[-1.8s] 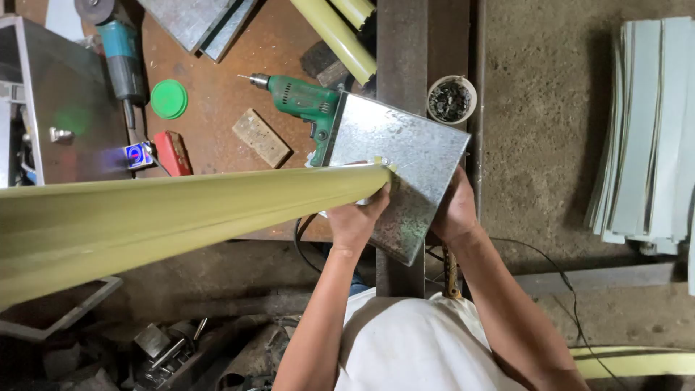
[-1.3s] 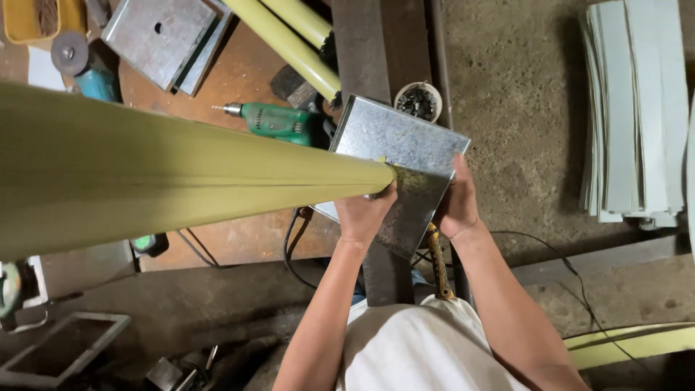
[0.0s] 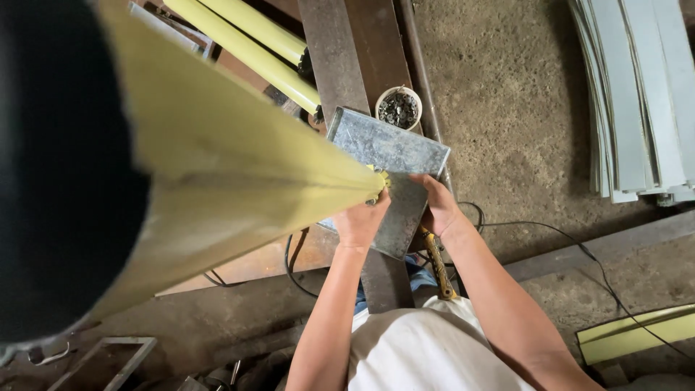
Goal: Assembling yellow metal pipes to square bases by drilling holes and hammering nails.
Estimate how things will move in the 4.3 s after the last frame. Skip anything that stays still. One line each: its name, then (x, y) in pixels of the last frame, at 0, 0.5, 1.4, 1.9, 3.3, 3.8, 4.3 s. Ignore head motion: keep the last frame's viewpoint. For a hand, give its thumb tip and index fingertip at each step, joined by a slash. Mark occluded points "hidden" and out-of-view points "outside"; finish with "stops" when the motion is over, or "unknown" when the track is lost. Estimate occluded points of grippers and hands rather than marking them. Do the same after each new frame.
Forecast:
yellow metal pipe with square base: (315, 177) (311, 183) (309, 187) (306, 170) (146, 280) (106, 243) (153, 187)
green electric drill: (250, 139) (250, 139) (250, 139) hidden (251, 146) (247, 204) (321, 284)
left hand: (385, 187)/(374, 177) (384, 186)/(375, 176) (378, 187)/(367, 177) (379, 186)/(367, 175) (199, 259)/(198, 250) (173, 247)/(184, 243) (200, 212)/(212, 209)
right hand: (421, 175)/(406, 176) (417, 177)/(403, 178) (411, 179)/(398, 182) (416, 172)/(404, 177) (272, 167)/(283, 160) (296, 219)/(315, 162) (382, 292)/(380, 226)

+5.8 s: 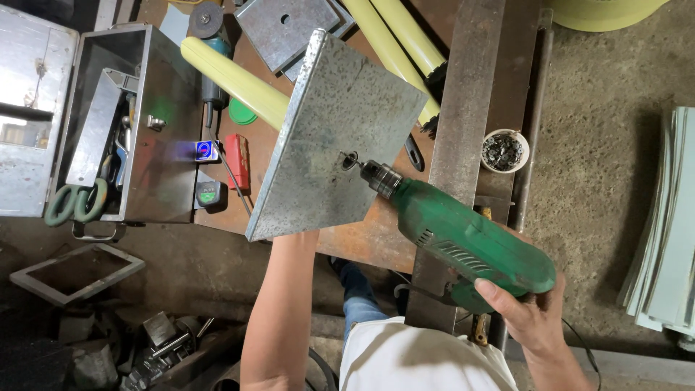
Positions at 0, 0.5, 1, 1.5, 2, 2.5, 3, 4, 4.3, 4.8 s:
yellow metal pipe with square base: (288, 117) (291, 116) (290, 117) (293, 117) (287, 116) (287, 119) (261, 129) (245, 175) (232, 167) (300, 157)
green electric drill: (467, 239) (473, 238) (472, 237) (473, 237) (474, 238) (464, 239) (437, 236) (352, 156) (353, 157) (360, 154)
left hand: (317, 162)/(325, 163) (320, 159)/(328, 159) (321, 164)/(329, 164) (319, 145)/(330, 145) (323, 145)/(334, 144) (329, 149)/(343, 152) (311, 158)/(319, 148) (277, 174)/(261, 170) (277, 173)/(245, 165) (313, 168)/(285, 153)
right hand: (481, 281)/(496, 231) (483, 281)/(495, 230) (484, 280)/(496, 229) (483, 281)/(495, 230) (483, 283)/(491, 233) (475, 280)/(476, 245) (481, 261)/(468, 231) (368, 161)/(350, 172) (376, 174)/(376, 201) (405, 283)/(416, 275)

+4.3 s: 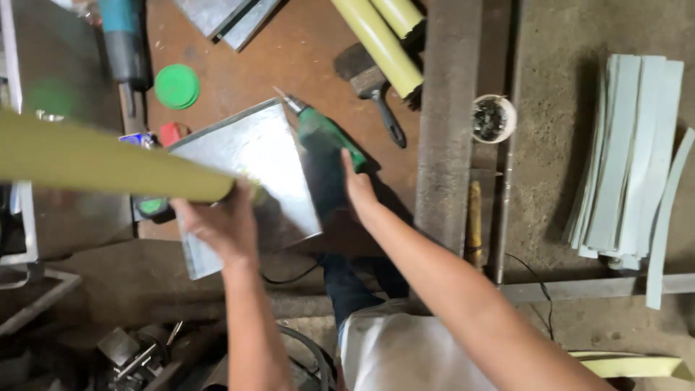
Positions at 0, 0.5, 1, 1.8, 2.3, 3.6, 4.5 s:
yellow metal pipe with square base: (179, 179) (263, 151) (267, 156) (327, 159) (331, 165) (320, 158) (325, 143)
green electric drill: (326, 141) (340, 141) stops
left hand: (240, 177)/(195, 173) (280, 161)/(243, 149) (288, 180)/(262, 172) (364, 175)/(340, 160) (379, 183)/(350, 173) (385, 184)/(358, 173) (374, 170)/(371, 156)
right hand: (345, 152)/(348, 180) (398, 266)/(407, 256) (418, 246)/(421, 222) (465, 204)/(459, 205) (457, 132)/(457, 128) (454, 114)/(458, 112) (433, 181)/(433, 180)

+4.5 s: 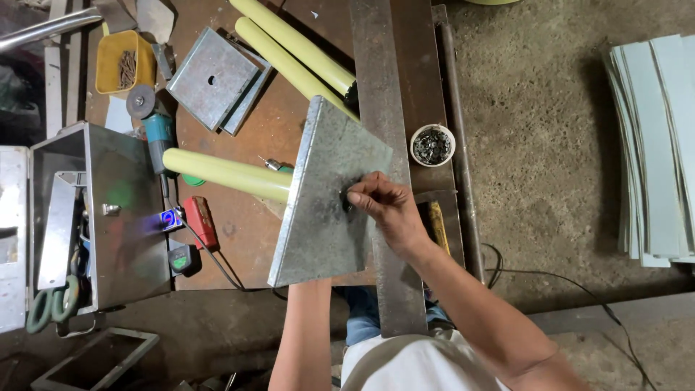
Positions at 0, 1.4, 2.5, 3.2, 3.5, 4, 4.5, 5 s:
yellow metal pipe with square base: (271, 185) (277, 187) (314, 206) (344, 168) (355, 154) (318, 180) (314, 181) (326, 175)
small metal nail: (344, 192) (365, 205) hidden hidden hidden hidden hidden hidden
left hand: (315, 200)/(318, 189) (334, 197)/(334, 194) (385, 205)/(375, 198) (410, 198)/(404, 192) (411, 197)/(398, 190) (382, 192)/(372, 187) (378, 193)/(368, 187) (383, 196)/(371, 191)
right hand: (353, 201)/(353, 200) (372, 199)/(370, 198) (425, 182)/(405, 179) (447, 181)/(423, 179) (443, 175)/(422, 174) (402, 160)/(403, 169) (446, 143)/(442, 139) (446, 142)/(442, 141)

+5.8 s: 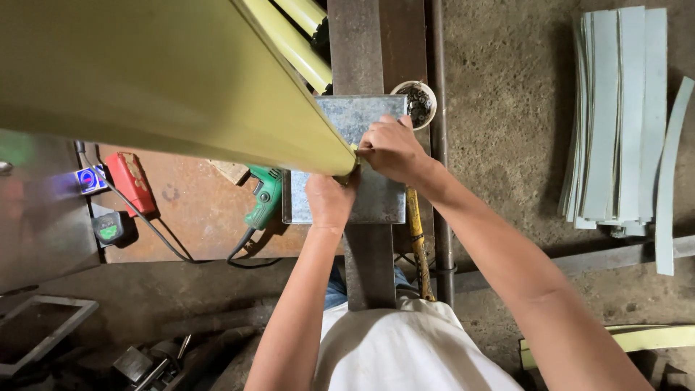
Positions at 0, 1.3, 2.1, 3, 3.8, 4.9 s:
yellow-handled hammer: (416, 228) (416, 228) (416, 228) (416, 228) (416, 228) (410, 183)
right hand: (362, 150)/(366, 155) (367, 138)/(371, 145) (358, 152)/(364, 158) (363, 149)/(362, 153) (444, 114)/(442, 120) (417, 230)/(433, 227)

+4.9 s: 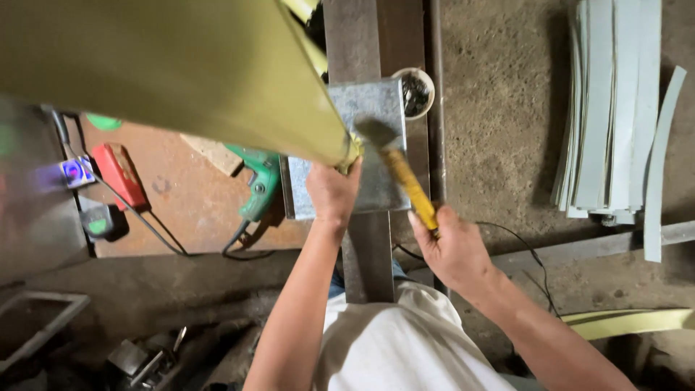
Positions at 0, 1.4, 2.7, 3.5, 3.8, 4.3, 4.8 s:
yellow metal pipe with square base: (299, 122) (294, 138) (294, 132) (291, 128) (297, 131) (303, 125) (262, 138)
yellow-handled hammer: (404, 176) (407, 181) (400, 168) (400, 160) (397, 164) (395, 173) (436, 195)
left hand: (359, 159)/(336, 150) (359, 166)/(345, 158) (359, 160)/(345, 156) (353, 170)/(343, 157) (351, 171)/(340, 155) (353, 172)/(342, 160) (333, 164)/(323, 148)
right hand: (412, 222)/(428, 219) (418, 211)/(435, 214) (410, 201)/(425, 202) (410, 200)/(423, 203) (406, 202)/(424, 206) (406, 202)/(423, 206) (434, 223)/(445, 223)

